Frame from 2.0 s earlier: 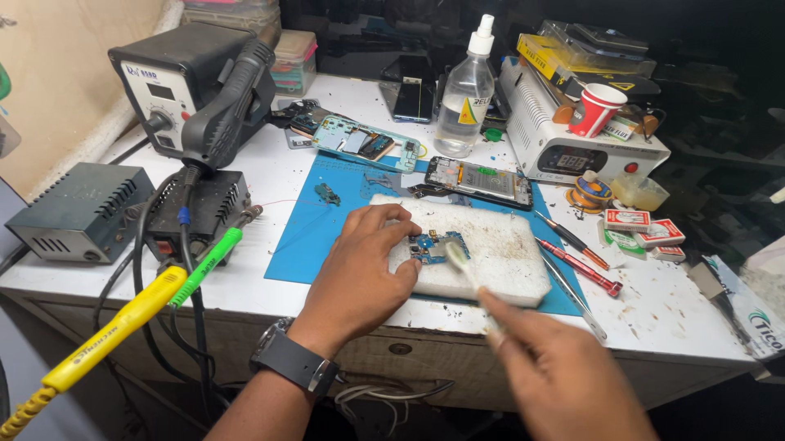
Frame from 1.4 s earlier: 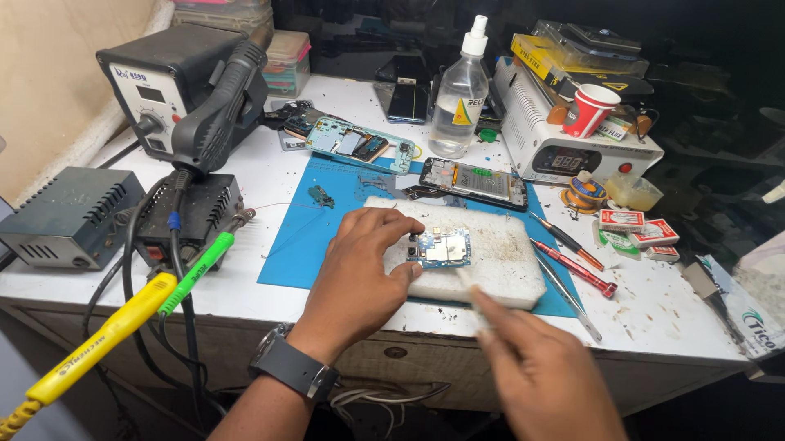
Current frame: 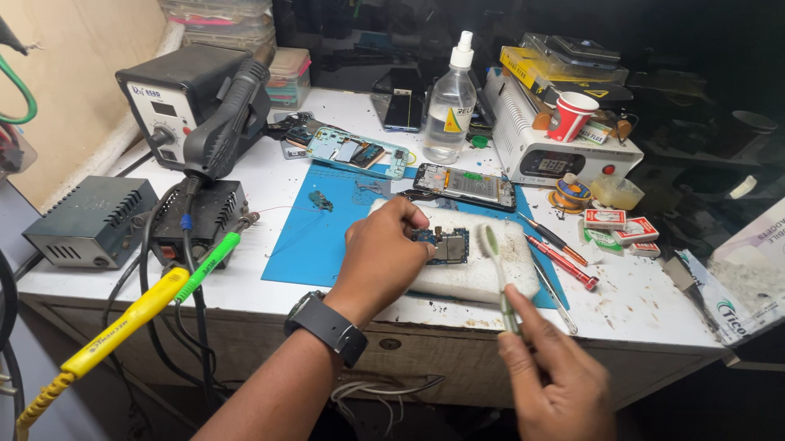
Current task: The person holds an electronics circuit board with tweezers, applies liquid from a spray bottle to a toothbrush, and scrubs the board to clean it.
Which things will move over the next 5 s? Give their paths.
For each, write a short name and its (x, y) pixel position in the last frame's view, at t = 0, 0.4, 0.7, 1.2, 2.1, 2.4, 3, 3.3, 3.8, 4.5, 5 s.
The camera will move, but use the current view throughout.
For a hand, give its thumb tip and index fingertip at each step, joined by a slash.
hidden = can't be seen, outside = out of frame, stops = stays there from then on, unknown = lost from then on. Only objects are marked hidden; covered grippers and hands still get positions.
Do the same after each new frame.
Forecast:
blue phone circuit board: (440, 245) (449, 244) (444, 238) (444, 237) (439, 238) (441, 242) (442, 247) (444, 252) (487, 271) (456, 194) (441, 207)
green and white toothbrush: (505, 300) (489, 310) (475, 317) (509, 292) (499, 292) (639, 243) (526, 278) (591, 282) (626, 273) (547, 210) (516, 197)
left hand: (428, 247)/(421, 229) (442, 252)/(426, 216) (437, 242)/(411, 201) (432, 238)/(396, 191) (433, 238)/(396, 193) (428, 246)/(393, 201) (429, 253)/(395, 208) (430, 256)/(397, 211) (465, 277)/(433, 211) (451, 204)/(422, 166) (439, 210)/(406, 177)
right hand: (501, 338)/(510, 289) (482, 344)/(484, 296) (488, 343)/(487, 295) (494, 341)/(490, 291) (491, 342)/(489, 292) (621, 291)/(642, 244) (537, 314)/(545, 266) (581, 311)/(597, 273) (535, 290)/(511, 284) (497, 198)/(478, 212) (465, 200)/(460, 217)

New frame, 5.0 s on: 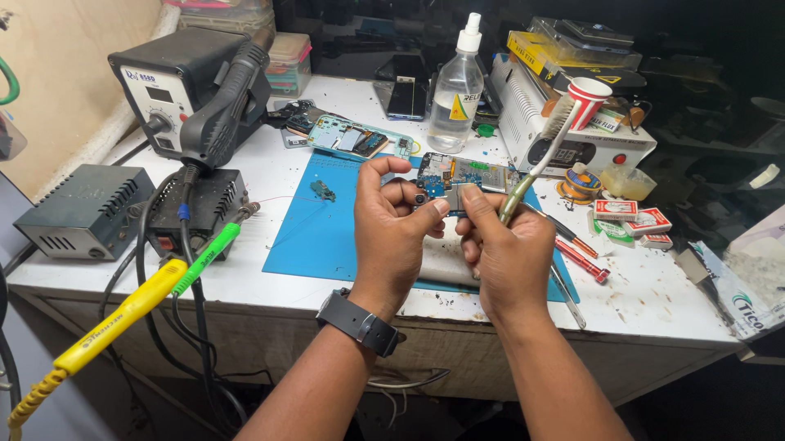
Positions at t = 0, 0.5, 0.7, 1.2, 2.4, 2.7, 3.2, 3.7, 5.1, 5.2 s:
blue phone circuit board: (446, 197) (471, 187) (545, 162) (559, 181) (429, 187) stops
green and white toothbrush: (525, 186) (544, 187) (615, 192) (648, 201) (493, 167) stops
white foam block: (456, 245) (456, 245) (464, 245) (450, 241) (429, 243) stops
left hand: (444, 200)/(409, 165) (442, 199)/(412, 161) (456, 223)/(437, 148) (421, 303)/(430, 186) (426, 193)/(423, 200) (427, 194)/(417, 206) (420, 193)/(416, 200) (422, 198)/(409, 210) stops
right hand: (472, 190)/(466, 207) (493, 188)/(485, 207) (573, 170)/(558, 191) (595, 185)/(578, 203) (439, 185)/(447, 205) (448, 187)/(444, 203) (446, 197)/(445, 206) stops

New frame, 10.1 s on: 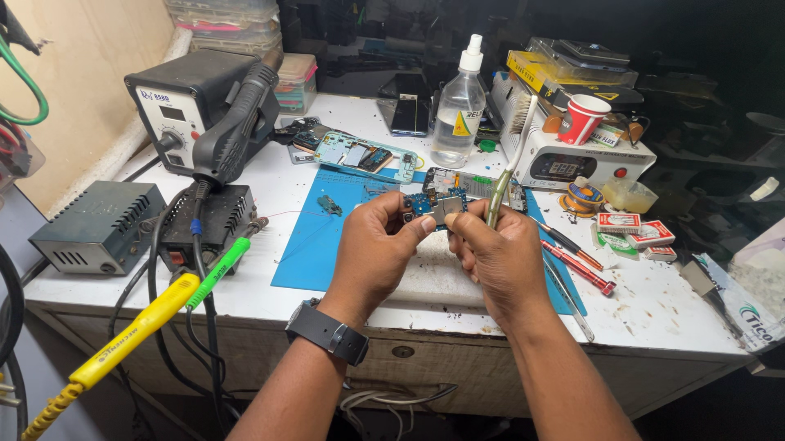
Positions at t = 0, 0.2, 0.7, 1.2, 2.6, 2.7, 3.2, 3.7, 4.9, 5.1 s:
green and white toothbrush: (503, 184) (500, 183) (499, 181) (499, 183) (499, 181) (499, 181) (502, 184) (498, 183) (499, 183) (523, 191)
right hand: (454, 215)/(458, 220) (452, 213)/(458, 222) (450, 212)/(455, 222) (452, 218)/(460, 222) (453, 217)/(463, 216) (452, 215)/(463, 216) (451, 220)/(456, 219) (451, 219)/(456, 220) (450, 234)/(452, 221) (491, 211)/(487, 191)

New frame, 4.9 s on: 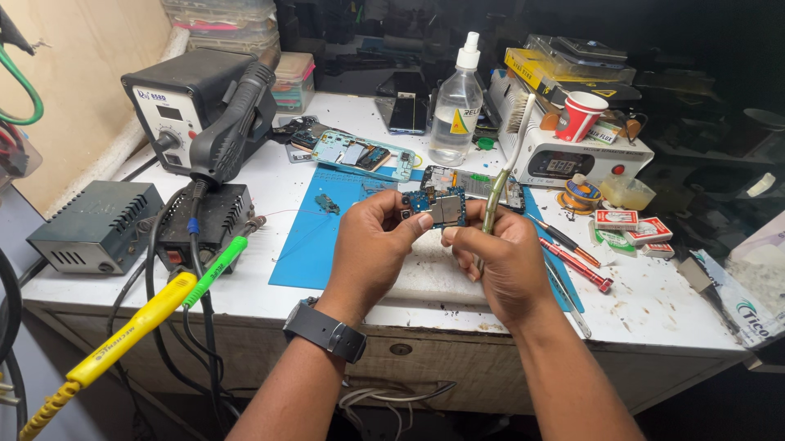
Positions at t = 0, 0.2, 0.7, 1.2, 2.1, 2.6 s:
green and white toothbrush: (499, 183) (523, 190) (497, 260) (498, 258) (518, 274) (528, 269)
right hand: (450, 233)/(451, 220) (491, 211)/(487, 190) (507, 274)/(505, 253) (506, 271)/(503, 252) (524, 282)/(527, 268) (538, 283)/(542, 274)

